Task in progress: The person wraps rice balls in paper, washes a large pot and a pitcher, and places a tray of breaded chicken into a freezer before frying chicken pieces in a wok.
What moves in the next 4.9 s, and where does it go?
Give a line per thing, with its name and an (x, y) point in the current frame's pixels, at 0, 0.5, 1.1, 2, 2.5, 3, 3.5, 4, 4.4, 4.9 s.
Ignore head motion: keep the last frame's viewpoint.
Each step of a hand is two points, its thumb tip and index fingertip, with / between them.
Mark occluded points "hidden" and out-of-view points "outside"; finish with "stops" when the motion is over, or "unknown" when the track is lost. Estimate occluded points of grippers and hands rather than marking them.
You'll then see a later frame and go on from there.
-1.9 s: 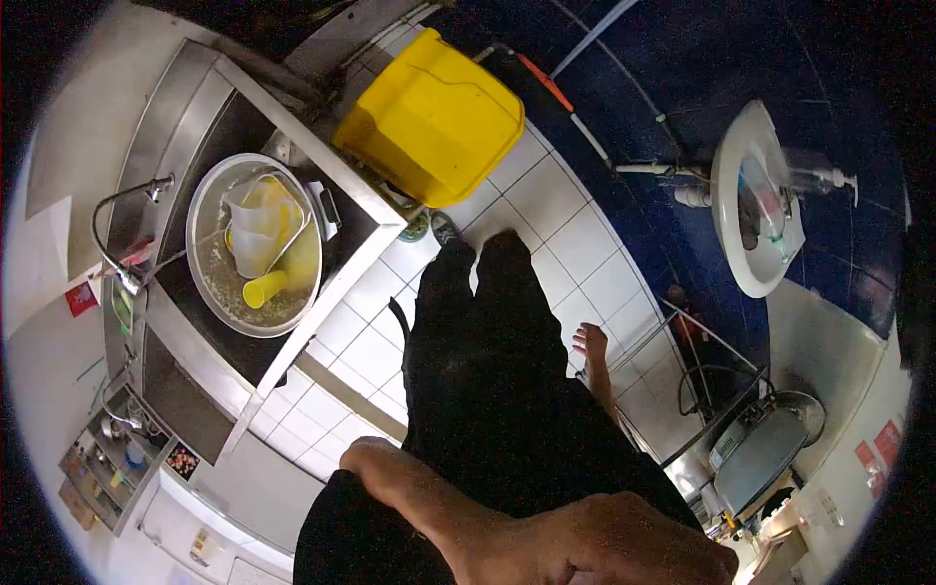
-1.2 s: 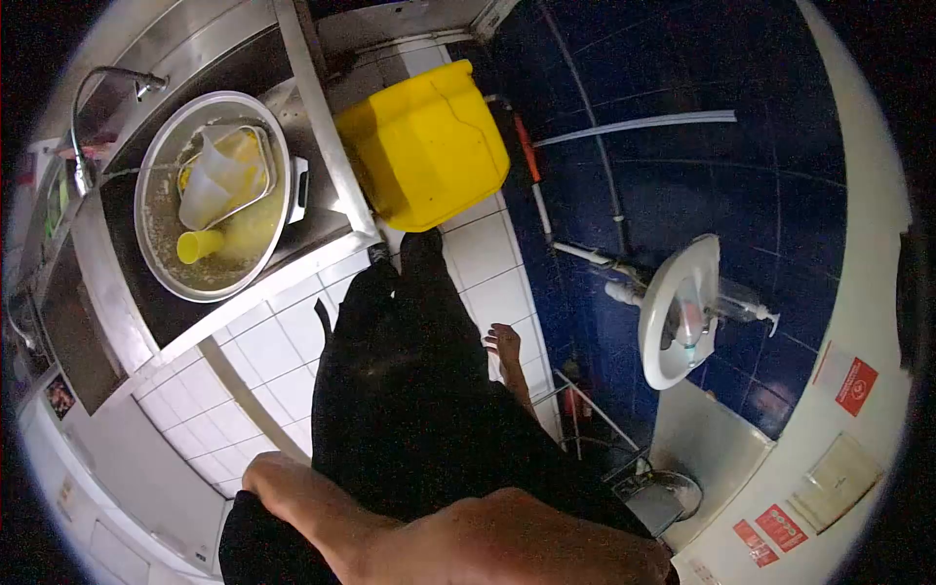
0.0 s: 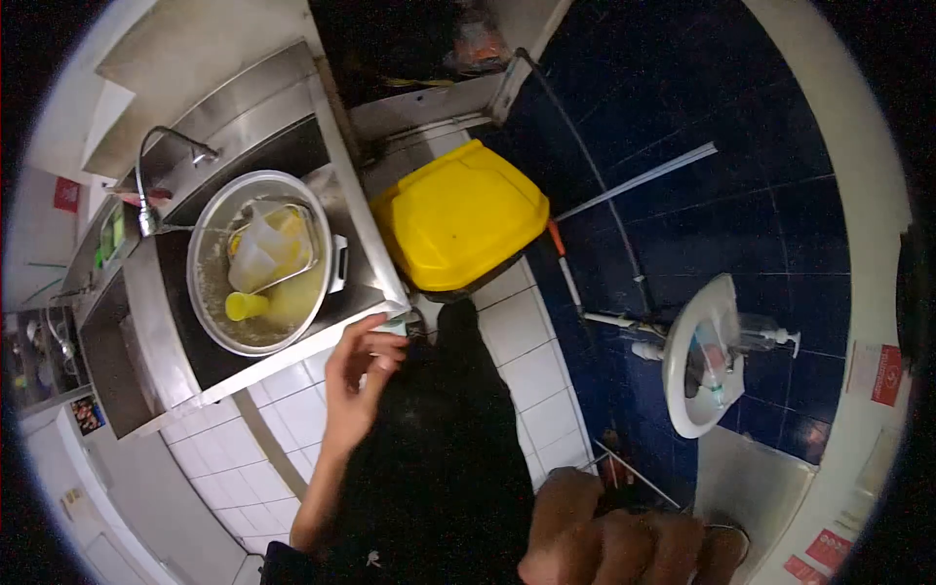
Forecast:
left hand: (392, 354)/(386, 319) (362, 360)/(352, 339) (359, 361)/(351, 344) (334, 387)/(335, 386) (452, 346)/(447, 344) (517, 450)/(514, 445) (534, 542)/(534, 539) outside outside outside
right hand: outside outside (507, 543)/(531, 490) (473, 339)/(468, 334) (483, 496)/(474, 496) outside outside outside outside outside

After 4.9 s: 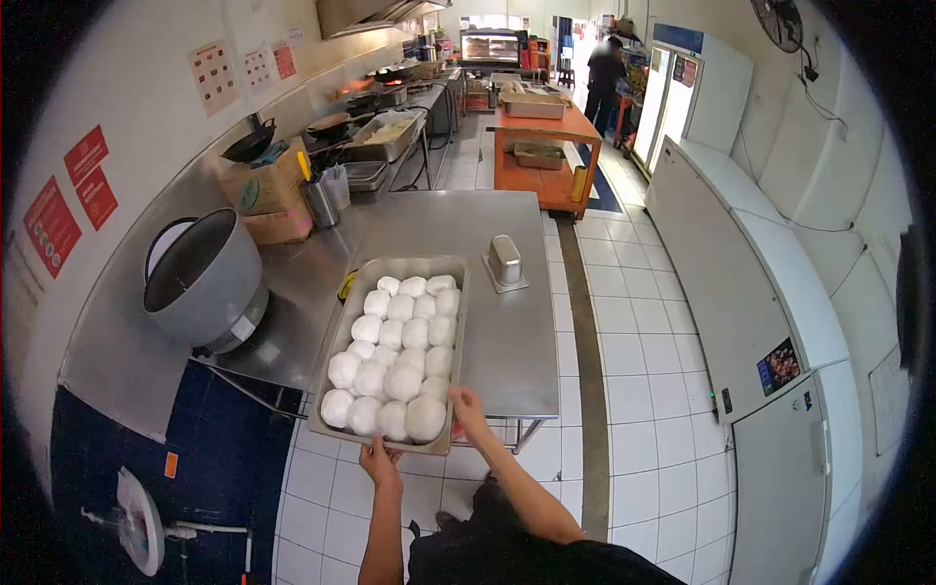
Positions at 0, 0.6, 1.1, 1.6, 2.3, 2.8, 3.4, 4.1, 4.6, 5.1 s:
steel tray of wrapped rice balls: (395, 355) (391, 363) (391, 363) (392, 362) (373, 450) (402, 493) (409, 429) hidden hidden hidden
left hand: (378, 434)/(379, 435) (375, 473)/(386, 477) (386, 488)/(397, 489) (358, 434)/(364, 443) (317, 530)/(327, 538) (360, 555)/(366, 564) (386, 432)/(393, 439) (412, 389)/(416, 391) (408, 505)/(405, 505) unknown
right hand: (451, 389)/(450, 400) (500, 518)/(524, 516) (512, 496)/(524, 505) (479, 356)/(482, 367) (437, 386)/(438, 384) (451, 433)/(451, 432) (491, 384)/(489, 387) (511, 433)/(510, 440) (510, 465)/(526, 472) unknown

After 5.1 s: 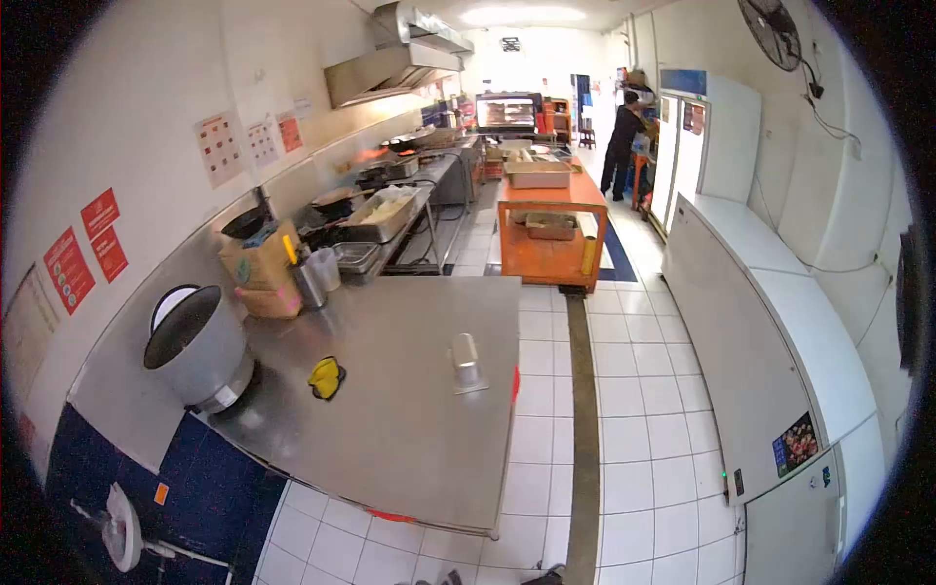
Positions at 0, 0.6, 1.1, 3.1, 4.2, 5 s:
white chest freezer lid: (739, 231) (739, 231) (739, 231) (733, 215) (753, 176) hidden

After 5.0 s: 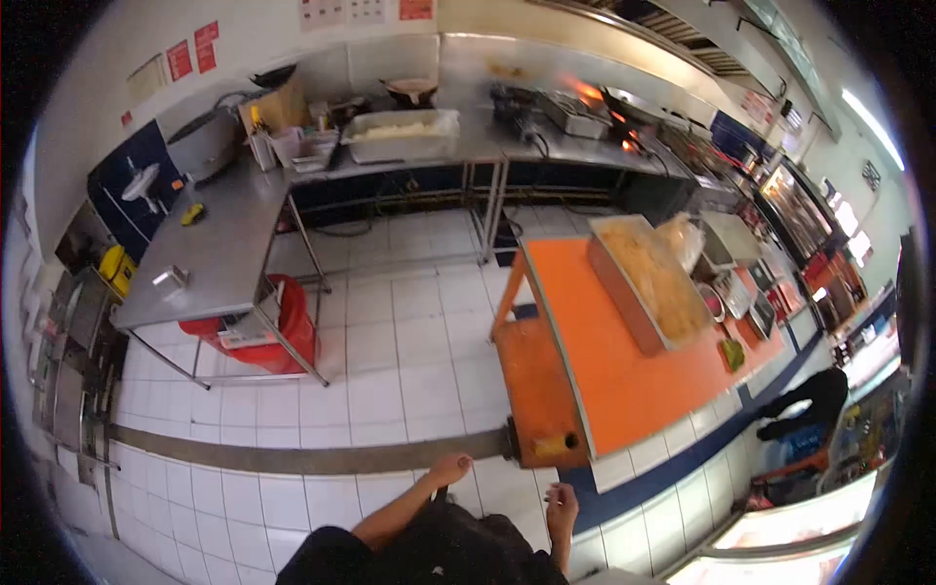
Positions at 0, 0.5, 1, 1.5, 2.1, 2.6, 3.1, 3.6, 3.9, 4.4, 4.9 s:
clear plastic wrap: (446, 129) (446, 129) (446, 129) (446, 129) (454, 121) (449, 106) (451, 112) (437, 107) (430, 100) (421, 91) (407, 102)
left hand: (470, 464)/(468, 463) (400, 416)/(396, 415) (344, 262)/(348, 266) (346, 132)/(339, 135) (349, 137)/(348, 143) (364, 98)/(364, 102) (441, 105)/(449, 100) (404, 99)/(411, 98) (409, 103)/(416, 101) (395, 88)/(400, 85) (367, 108)/(372, 104)
right hand: (556, 497)/(556, 494) (520, 346)/(522, 346) (476, 156)/(475, 161) (457, 135)/(459, 139) (466, 121)/(465, 122) (451, 109)/(457, 110) (430, 107)/(434, 106) (426, 113)/(432, 116) (412, 99)/(413, 97) (405, 105)/(408, 103) (390, 113)/(392, 108)

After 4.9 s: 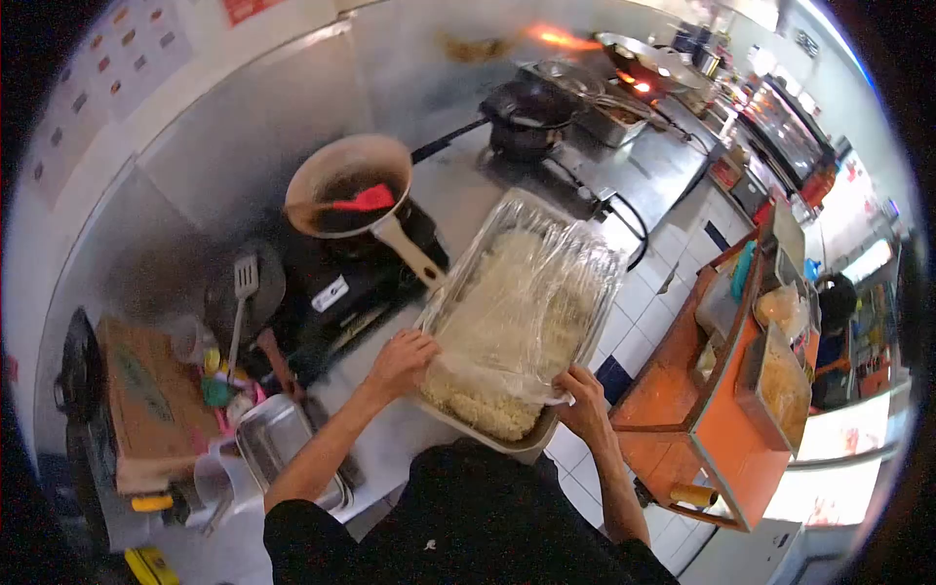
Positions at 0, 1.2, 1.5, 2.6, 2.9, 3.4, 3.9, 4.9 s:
clear plastic wrap: (526, 300) (516, 301) (519, 298) (530, 301) (526, 317) (509, 322) (500, 334) (519, 322)
left hand: (428, 361)/(438, 350) (416, 350)/(423, 347) (432, 325)/(441, 329) (431, 327)/(434, 358) (424, 346)/(424, 376) (391, 377)/(392, 405) (378, 396)/(390, 400) (443, 423)/(438, 419)
right hand: (564, 397)/(562, 386) (560, 393)/(552, 385) (568, 380)/(561, 378) (598, 369)/(587, 396) (595, 399)/(584, 427) (577, 414)/(572, 442) (565, 425)/(556, 439) (595, 209)/(595, 205)

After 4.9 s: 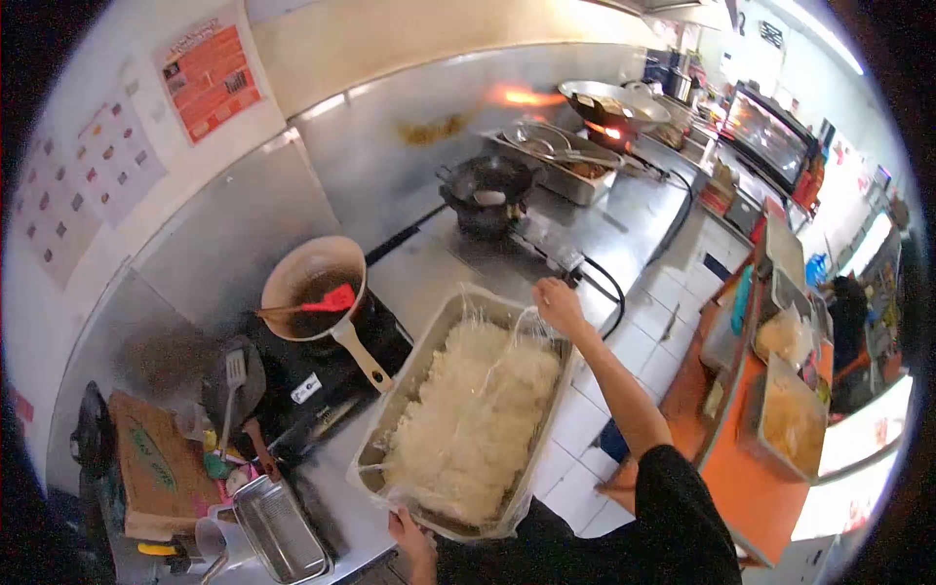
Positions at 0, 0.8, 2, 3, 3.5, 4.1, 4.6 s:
steel tray of breaded chicken: (468, 414) (579, 521) hidden hidden hidden hidden hidden
clear plastic wrap: (468, 414) (604, 542) hidden hidden hidden hidden hidden
left hand: (399, 506)/(399, 502) (483, 506)/(475, 513) unknown
right hand: (538, 292)/(541, 286) (679, 535)/(659, 542) unknown

